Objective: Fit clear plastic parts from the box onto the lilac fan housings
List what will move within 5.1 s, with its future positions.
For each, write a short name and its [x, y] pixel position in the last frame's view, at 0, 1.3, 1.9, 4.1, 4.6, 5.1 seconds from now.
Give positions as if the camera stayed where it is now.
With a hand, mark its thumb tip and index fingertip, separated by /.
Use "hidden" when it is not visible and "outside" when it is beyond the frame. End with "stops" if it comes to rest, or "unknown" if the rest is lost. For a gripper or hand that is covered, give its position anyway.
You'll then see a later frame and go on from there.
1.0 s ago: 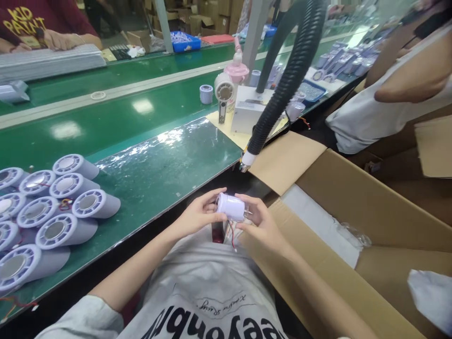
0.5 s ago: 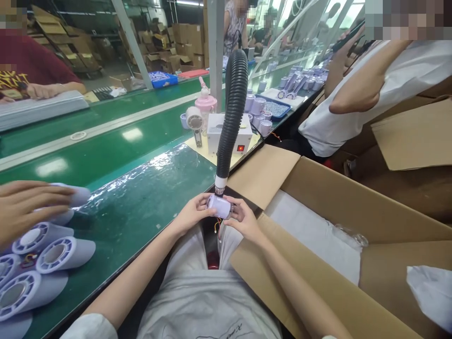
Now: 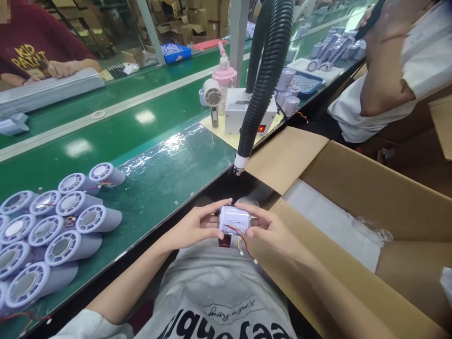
lilac fan housing: [234, 220] [235, 239] [237, 243] [164, 118] stops
lilac fan housing: [107, 175] [107, 175] [107, 175] [107, 175] [110, 179] [182, 219]
clear plastic part: [246, 222] [240, 242] [242, 247] hidden hidden hidden
left hand: [227, 237]/[233, 200] [223, 258]/[230, 216] [222, 267]/[230, 223] unknown
right hand: [243, 232]/[234, 206] [240, 252]/[230, 223] [243, 248]/[230, 227] unknown

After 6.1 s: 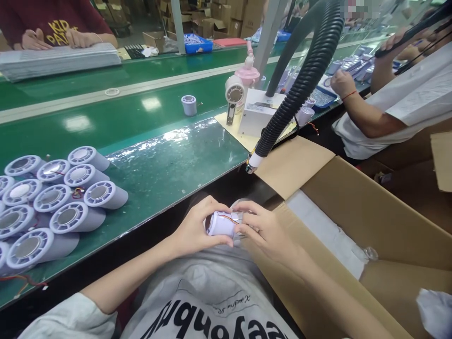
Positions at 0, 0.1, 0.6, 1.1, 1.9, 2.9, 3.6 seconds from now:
lilac fan housing: [222, 224] [225, 222] [230, 221] [231, 228] [232, 231] [241, 186] [232, 211]
clear plastic part: [239, 224] [242, 222] [248, 226] [248, 230] [248, 233] [253, 195] [251, 215]
left hand: [235, 245]/[232, 212] [234, 247]/[234, 210] [230, 235]/[231, 205] [228, 254]/[235, 210] [226, 259]/[236, 213] [249, 187]/[251, 170] [233, 229]/[243, 196]
right hand: [236, 221]/[242, 237] [238, 220]/[244, 236] [240, 241]/[236, 216] [243, 245]/[240, 217] [247, 222]/[240, 223] [256, 183]/[240, 187] [250, 196]/[239, 218]

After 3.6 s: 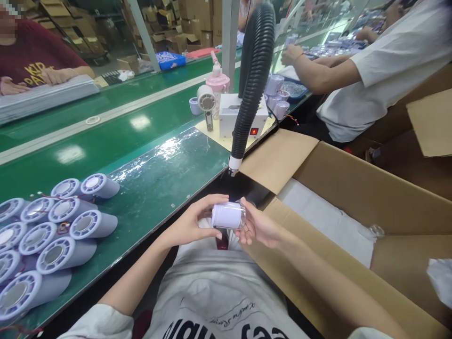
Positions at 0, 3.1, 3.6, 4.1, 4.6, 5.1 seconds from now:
lilac fan housing: [227, 216] [160, 120] stops
lilac fan housing: [93, 224] [123, 225] [197, 242] [212, 229] [215, 232] [216, 239]
clear plastic part: hidden hidden [223, 221] [231, 225] [234, 232] [235, 236]
left hand: [222, 236]/[228, 201] [140, 225]/[129, 210] [204, 223]/[210, 227] [223, 248]/[221, 215] [215, 251]/[218, 211] [217, 264]/[221, 218]

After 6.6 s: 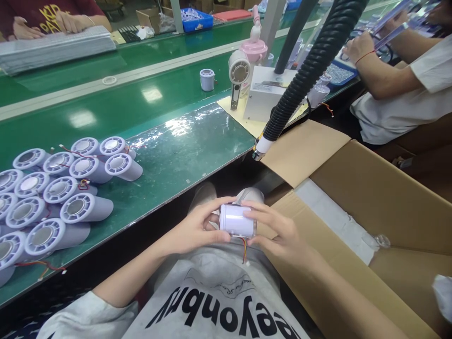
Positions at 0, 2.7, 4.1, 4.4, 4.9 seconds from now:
lilac fan housing: [237, 219] [210, 77] stops
lilac fan housing: [123, 167] [197, 203] [227, 210] [230, 214] [248, 176]
clear plastic part: hidden hidden [245, 215] [249, 218] [260, 183]
left hand: [232, 239]/[238, 199] [198, 184]/[206, 192] [229, 225]/[232, 195] [230, 229]/[234, 196] [249, 182]/[245, 168]

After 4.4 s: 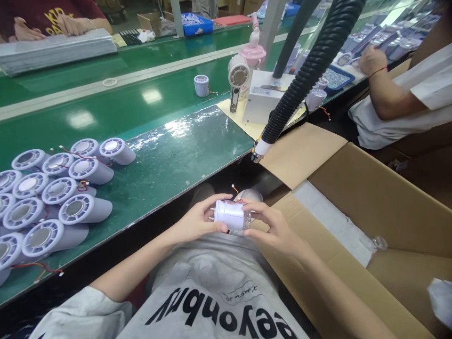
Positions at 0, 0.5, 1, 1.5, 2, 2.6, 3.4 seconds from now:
lilac fan housing: [229, 215] [247, 178] [256, 180] [251, 217] [245, 222] [240, 228] [239, 227]
clear plastic part: [247, 219] [258, 185] [263, 188] [266, 221] [261, 226] [258, 231] [254, 229]
left hand: [229, 230]/[233, 197] [248, 183]/[244, 170] [249, 189]/[250, 168] [241, 241]/[252, 197] [234, 248]/[247, 203] [230, 254]/[246, 210] [233, 249]/[242, 210]
right hand: [245, 233]/[240, 209] [253, 193]/[255, 179] [257, 198]/[258, 180] [261, 234]/[258, 208] [262, 227]/[254, 211] [259, 211]/[253, 223] [252, 210]/[242, 249]

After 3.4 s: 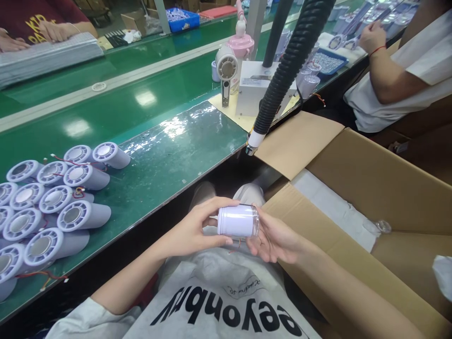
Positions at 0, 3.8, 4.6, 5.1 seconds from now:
lilac fan housing: [236, 221] [189, 66] stops
lilac fan housing: [111, 155] [223, 215] [232, 211] [233, 212]
clear plastic part: hidden [247, 196] [249, 211] [252, 215]
left hand: [232, 243]/[239, 204] [232, 193]/[239, 202] [238, 233]/[241, 198] [235, 226]/[236, 193]
right hand: [250, 204]/[242, 243] [248, 212]/[230, 194] [245, 202]/[254, 217] [247, 228]/[241, 208]

